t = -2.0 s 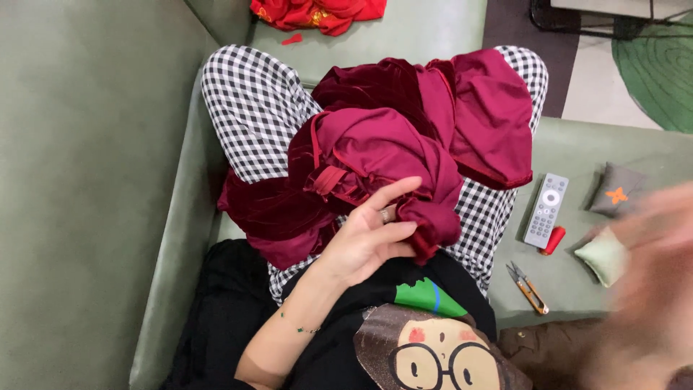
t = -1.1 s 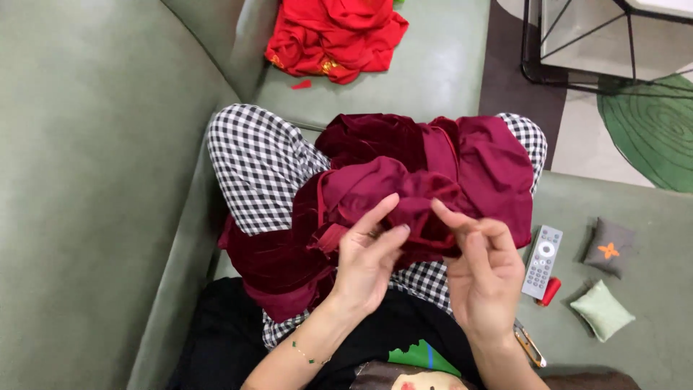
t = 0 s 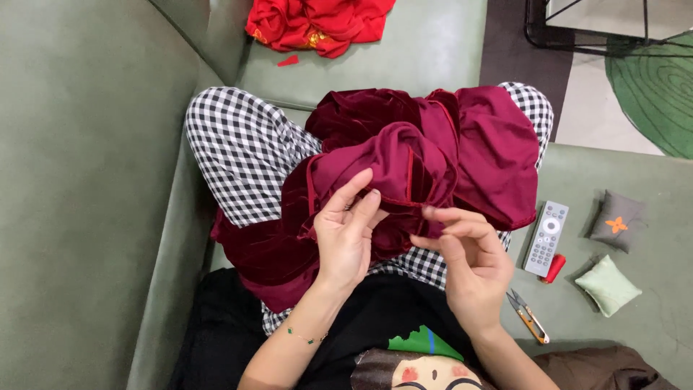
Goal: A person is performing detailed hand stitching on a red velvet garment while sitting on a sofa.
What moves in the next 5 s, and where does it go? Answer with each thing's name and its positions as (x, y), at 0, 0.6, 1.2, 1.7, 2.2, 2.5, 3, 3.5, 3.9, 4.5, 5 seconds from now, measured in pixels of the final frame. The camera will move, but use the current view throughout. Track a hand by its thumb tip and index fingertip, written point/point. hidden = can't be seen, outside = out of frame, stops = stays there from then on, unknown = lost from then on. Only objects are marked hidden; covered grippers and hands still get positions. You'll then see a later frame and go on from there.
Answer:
sewing needle with thread: hidden (396, 227) (393, 230) (386, 230) (387, 230) (384, 229) (383, 230) (378, 228) stops
left hand: (377, 198)/(369, 172) (379, 230)/(368, 197) (380, 231)/(368, 196) (379, 229)/(370, 201) (379, 231)/(370, 201) (376, 228)/(367, 202) (375, 230)/(364, 200) (371, 227)/(361, 199) stops
right hand: (445, 236)/(444, 235) (412, 235)/(407, 226) (415, 237)/(405, 228) (402, 238)/(396, 229) (401, 238)/(397, 231) (398, 236)/(394, 228) (400, 233)/(391, 229) (397, 234)/(388, 229) (394, 231)/(390, 227) (391, 234)/(386, 230) (396, 230)/(386, 230)

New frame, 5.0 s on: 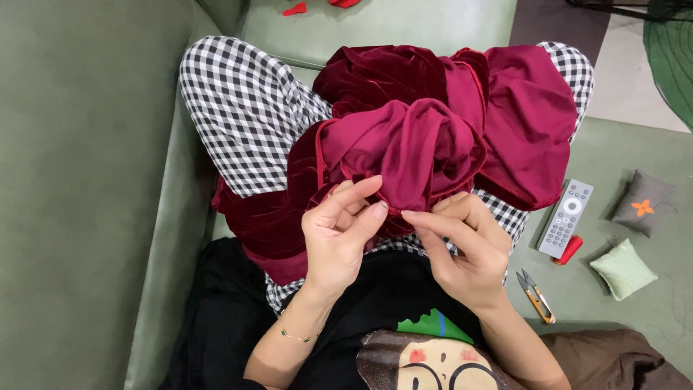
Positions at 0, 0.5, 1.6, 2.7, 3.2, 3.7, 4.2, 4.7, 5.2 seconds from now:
red velvet garment: (403, 144) (404, 144) (400, 149) (397, 152) (401, 154) (397, 159) (390, 156) (395, 151) (397, 150)
sewing needle with thread: (396, 212) (394, 210) (399, 212) hidden hidden hidden hidden (391, 231) (391, 232)
left hand: (385, 207)/(375, 177) (380, 206)/(370, 177) (397, 214)/(363, 156) (396, 228)/(404, 164) (387, 218)/(403, 174) (401, 217)/(378, 178) (371, 222)/(358, 186) (376, 232)/(361, 198) (378, 232)/(364, 197)
right hand: (418, 212)/(407, 212) (410, 217)/(404, 211) (405, 212)/(403, 208) (665, 153)/(682, 152) unknown

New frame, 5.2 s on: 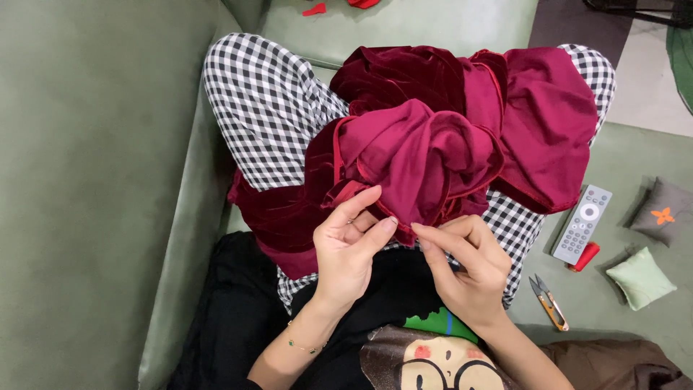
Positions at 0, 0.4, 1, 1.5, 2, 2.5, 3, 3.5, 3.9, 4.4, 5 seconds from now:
right hand: (424, 233)/(419, 225) (418, 234)/(416, 226) (415, 236)/(415, 229) (419, 236)/(413, 227) (416, 235)/(411, 226) (409, 238)/(412, 230) (411, 237)/(409, 227) (408, 231)/(406, 228) (410, 234)/(403, 226) stops

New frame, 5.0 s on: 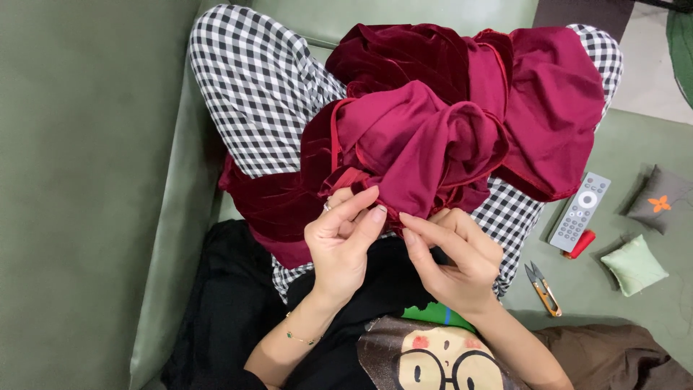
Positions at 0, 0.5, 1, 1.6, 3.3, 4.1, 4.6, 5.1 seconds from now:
red velvet garment: (412, 127) (412, 126) (410, 126) (410, 130) (414, 138) (418, 141) (421, 145) (408, 133)
sewing needle with thread: (394, 214) (394, 215) (388, 219) (412, 213) hidden hidden hidden hidden
left hand: (382, 212)/(371, 188) (382, 217)/(372, 193) (381, 216)/(366, 180) (391, 220)/(346, 165) (396, 198)/(419, 179) (405, 190)/(399, 165) (401, 220)/(396, 172) (384, 212)/(371, 176)
right hand: (410, 224)/(403, 216) (417, 217)/(407, 214) (408, 229)/(395, 220) (425, 211)/(422, 211) unknown

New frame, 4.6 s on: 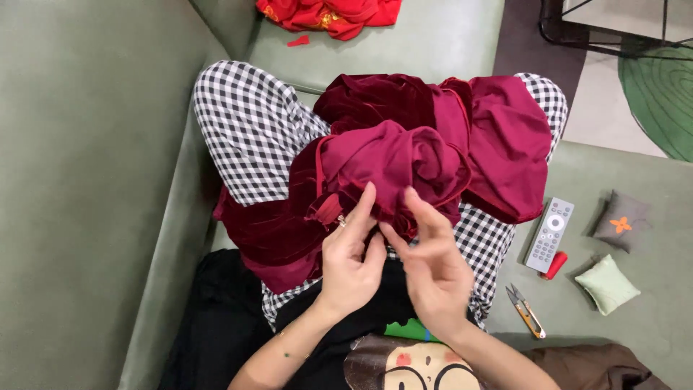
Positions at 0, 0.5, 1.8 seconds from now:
left hand: (377, 232)/(370, 189) (364, 227)/(352, 196) (368, 229)/(360, 206)
right hand: (411, 255)/(408, 262) (400, 237)/(394, 238) (392, 235)/(388, 227)

